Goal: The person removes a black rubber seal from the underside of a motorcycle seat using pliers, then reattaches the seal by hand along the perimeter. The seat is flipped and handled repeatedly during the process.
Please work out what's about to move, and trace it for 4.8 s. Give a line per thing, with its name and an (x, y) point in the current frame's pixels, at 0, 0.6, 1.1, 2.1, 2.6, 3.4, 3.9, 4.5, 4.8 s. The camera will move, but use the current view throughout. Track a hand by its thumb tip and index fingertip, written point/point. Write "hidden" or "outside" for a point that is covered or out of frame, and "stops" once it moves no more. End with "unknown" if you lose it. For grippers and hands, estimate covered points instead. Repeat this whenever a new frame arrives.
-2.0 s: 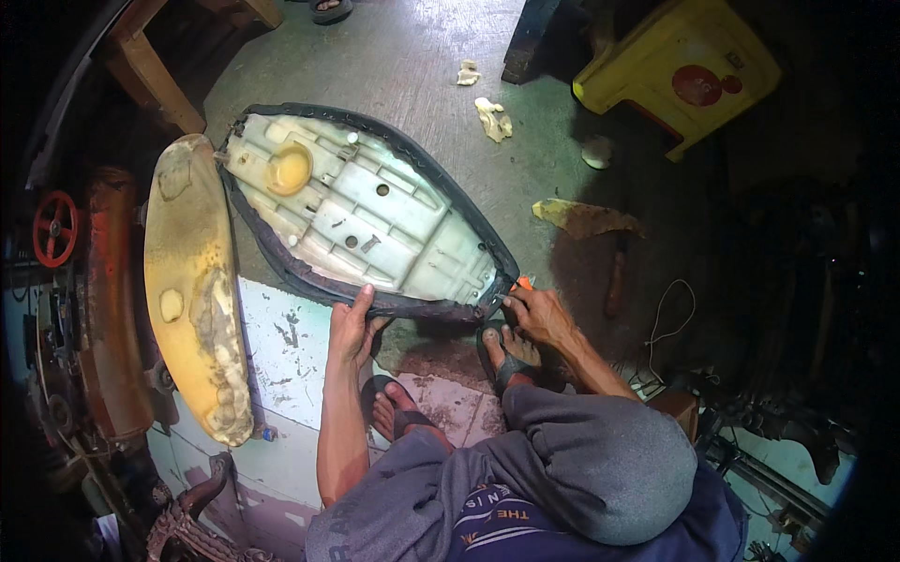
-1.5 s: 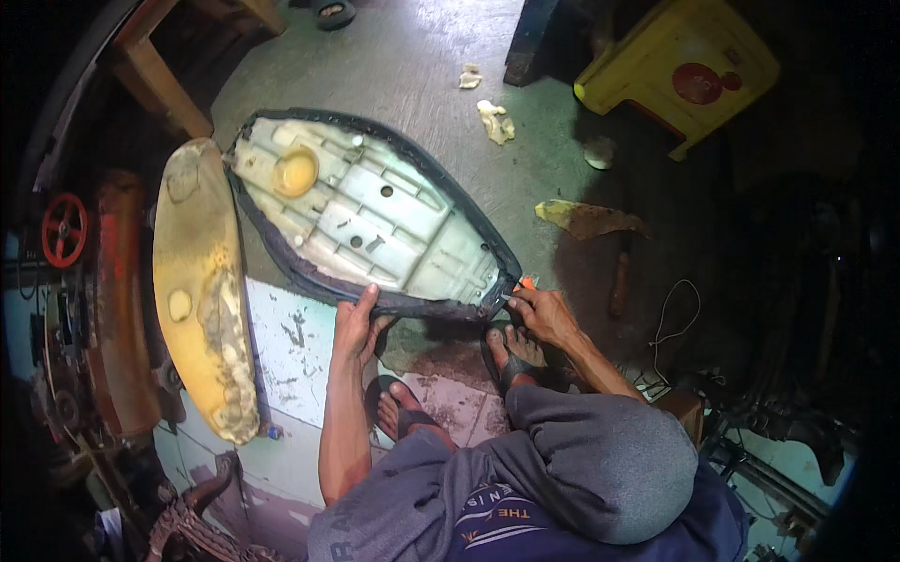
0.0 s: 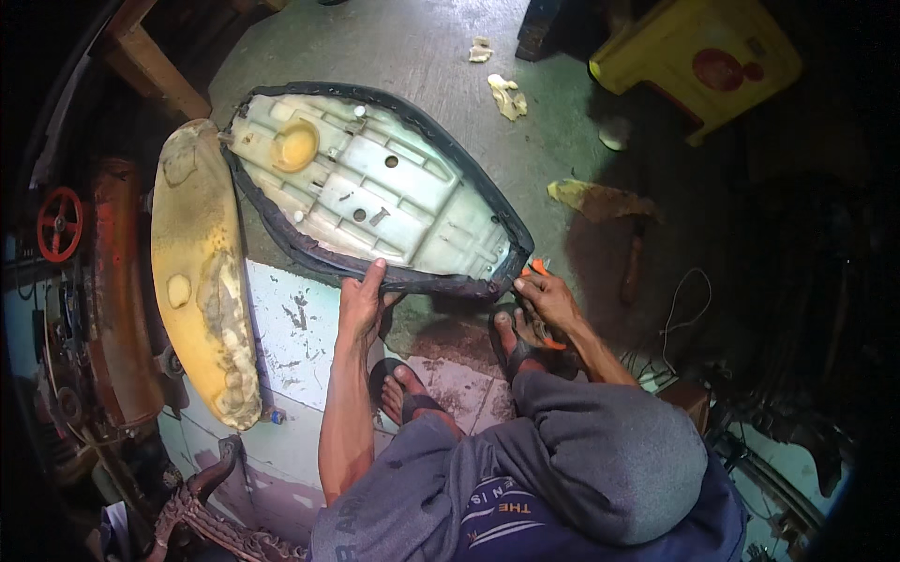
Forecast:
red-handled scissors: (543, 323) (544, 321) (532, 344) (576, 309) (602, 286) stops
left hand: (380, 261)/(390, 266) (376, 260)/(387, 264) (378, 258)/(389, 262) (386, 287)/(384, 279) (439, 299)/(425, 267) (440, 309)/(444, 299) (458, 314)/(456, 293) (446, 315)/(447, 297) (445, 328)/(441, 319)
right hand: (518, 284)/(520, 298) (516, 287)/(519, 299) (509, 286)/(499, 298) (505, 291)/(514, 297) (504, 298)/(504, 279) (476, 315)/(486, 302) (472, 310)/(487, 295) (478, 338)/(477, 331) (502, 342)/(489, 325)

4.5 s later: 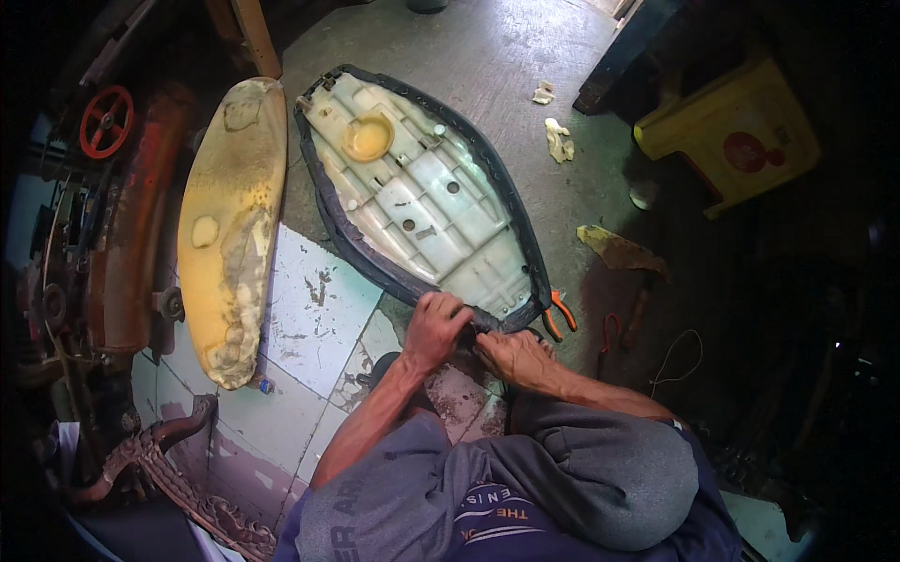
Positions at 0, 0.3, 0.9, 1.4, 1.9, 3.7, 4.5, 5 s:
motorcycle seat with white base and black cover: (419, 200) (416, 203) (413, 205) (409, 204) (406, 211) (397, 226) stops
orange-handled pliers: (554, 306) (554, 306) (554, 306) (554, 306) hidden (513, 337) (507, 344) (516, 343)
left hand: (461, 328)/(469, 313) (458, 339)/(457, 331) (437, 357)/(442, 353) (354, 272)/(363, 263) (385, 260)/(371, 247) (380, 284)/(334, 264) stops
right hand: (485, 356)/(486, 349) (505, 364)/(497, 346) (474, 323)/(476, 315) (462, 347)/(464, 325) (506, 273)/(522, 252) (527, 340)/(510, 355) (517, 347)/(506, 363) (519, 362)/(523, 363)

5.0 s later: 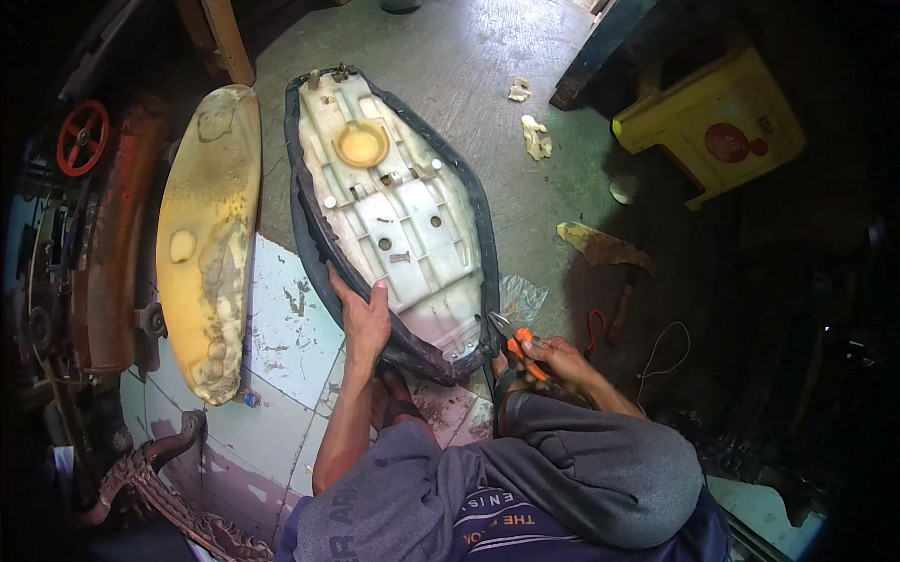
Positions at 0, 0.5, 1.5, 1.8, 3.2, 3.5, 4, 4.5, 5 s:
motorcycle seat with white base and black cover: (392, 222) (382, 229) (360, 244) (355, 246) (356, 244) (355, 245) stops
orange-handled pliers: (517, 341) (507, 286) (458, 335) (459, 326) (456, 307) (457, 293) (462, 281) (456, 291) (461, 270)
right hand: (520, 358)/(523, 358) (511, 284)/(505, 305) (470, 330)/(457, 353) (458, 340)/(462, 342) (460, 306)/(455, 328) (462, 295)/(452, 318) (470, 275)/(461, 299) (458, 298)/(456, 311) (456, 288)/(461, 304)

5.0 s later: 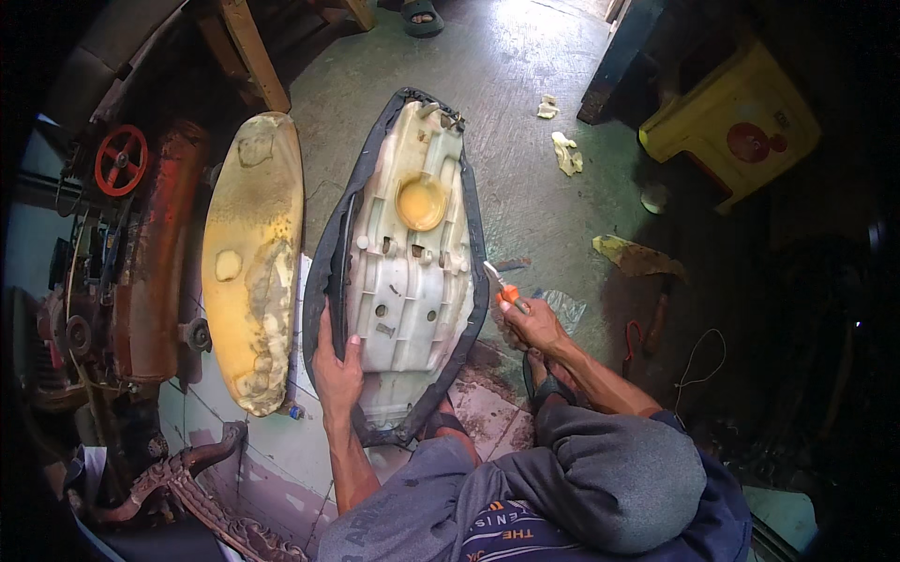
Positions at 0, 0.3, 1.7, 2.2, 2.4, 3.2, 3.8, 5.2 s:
motorcycle seat with white base and black cover: (402, 271) (401, 270) (389, 292) (387, 291) (387, 291) (384, 291) (383, 290) (380, 324)
orange-handled pliers: (506, 291) (495, 271) (483, 312) (481, 317) (483, 318) (481, 281) (488, 248) (503, 300)
left hand: (352, 337)/(325, 298) (355, 342)/(328, 298) (320, 371)/(303, 336) (320, 371)/(301, 335) (321, 372)/(302, 337) (320, 369)/(300, 336) (320, 366)/(299, 332) (468, 338)/(463, 331)
right hand: (501, 307)/(506, 321) (500, 273)/(498, 293) (479, 326)/(490, 326) (475, 329)/(489, 338) (482, 321)/(485, 343) (481, 284)/(482, 304) (486, 247)/(485, 271) (500, 312)/(506, 311)

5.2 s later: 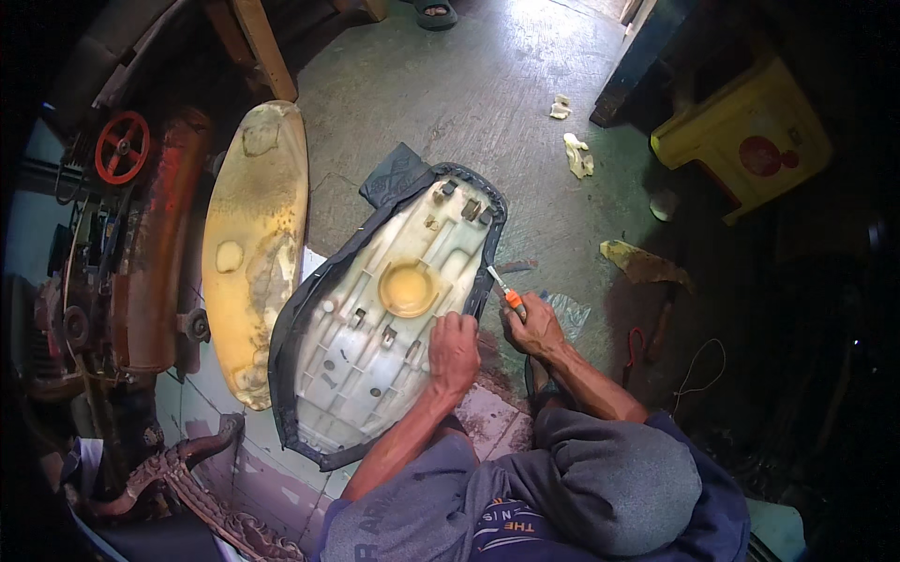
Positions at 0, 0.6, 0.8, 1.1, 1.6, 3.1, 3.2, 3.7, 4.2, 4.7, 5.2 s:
motorcycle seat with white base and black cover: (384, 318) (386, 322) (386, 323) (388, 329) (384, 331) (400, 300) (402, 301) (397, 298) (398, 299) (410, 300) (407, 288)
orange-handled pliers: (510, 296) (522, 296) (519, 298) (523, 301) (568, 291) stops
left hand: (474, 334)/(469, 327) (451, 369)/(444, 359) (459, 384)/(459, 374) (476, 425)/(479, 409) (416, 426)/(404, 407) (429, 414)/(411, 397) (412, 421)/(395, 402) (401, 420)/(383, 401) (396, 420)/(383, 407) (412, 436)/(409, 422) (452, 373)/(438, 347)
right hand: (508, 309)/(513, 308) (520, 312)/(522, 314) (516, 314)/(525, 308) (523, 318)/(531, 309) (471, 378)/(449, 354) (478, 381)/(468, 374) (477, 390)/(469, 381) (457, 404)/(440, 393) (460, 403)/(441, 391) (477, 393)/(459, 389) (482, 375)/(468, 363)

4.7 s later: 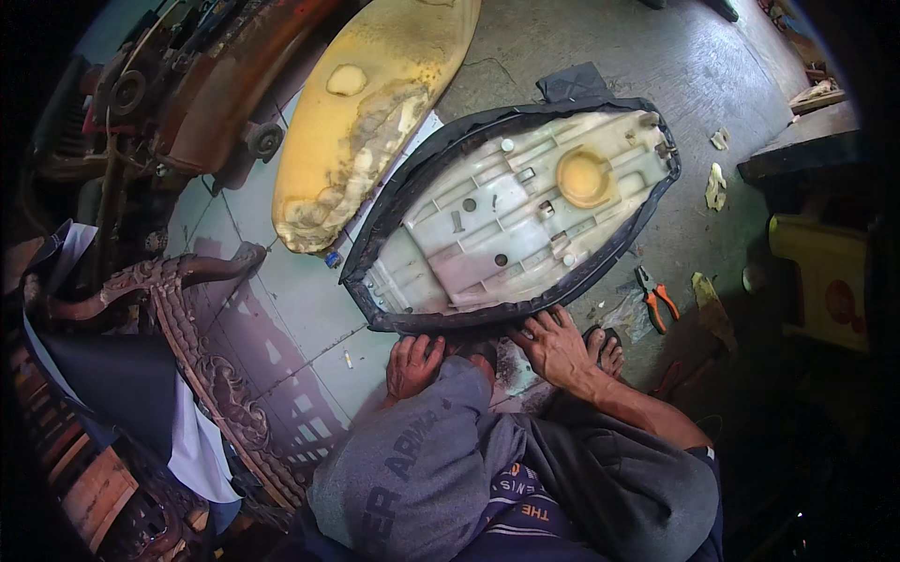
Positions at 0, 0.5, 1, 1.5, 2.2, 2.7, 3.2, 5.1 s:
motorcycle seat with white base and black cover: (509, 221) (522, 208) (519, 227) (514, 272) (498, 273) stops
orange-handled pliers: (655, 295) (655, 295) (687, 286) (733, 286) stops
red-handled scissors: (674, 377) (674, 377) (674, 377) (660, 397) (663, 345) (668, 294) (656, 290) (673, 329)
left hand: (434, 355)/(440, 339) (521, 313)/(526, 280) (475, 337)/(500, 303) (452, 329)/(461, 294) (487, 200)/(474, 184) stops
right hand: (527, 345)/(510, 331) (542, 329)/(535, 311) (647, 310)/(664, 286) (660, 394)/(677, 379) (655, 354)/(661, 341) (663, 289)/(667, 281) (652, 288)/(649, 286) (646, 304)/(644, 298)

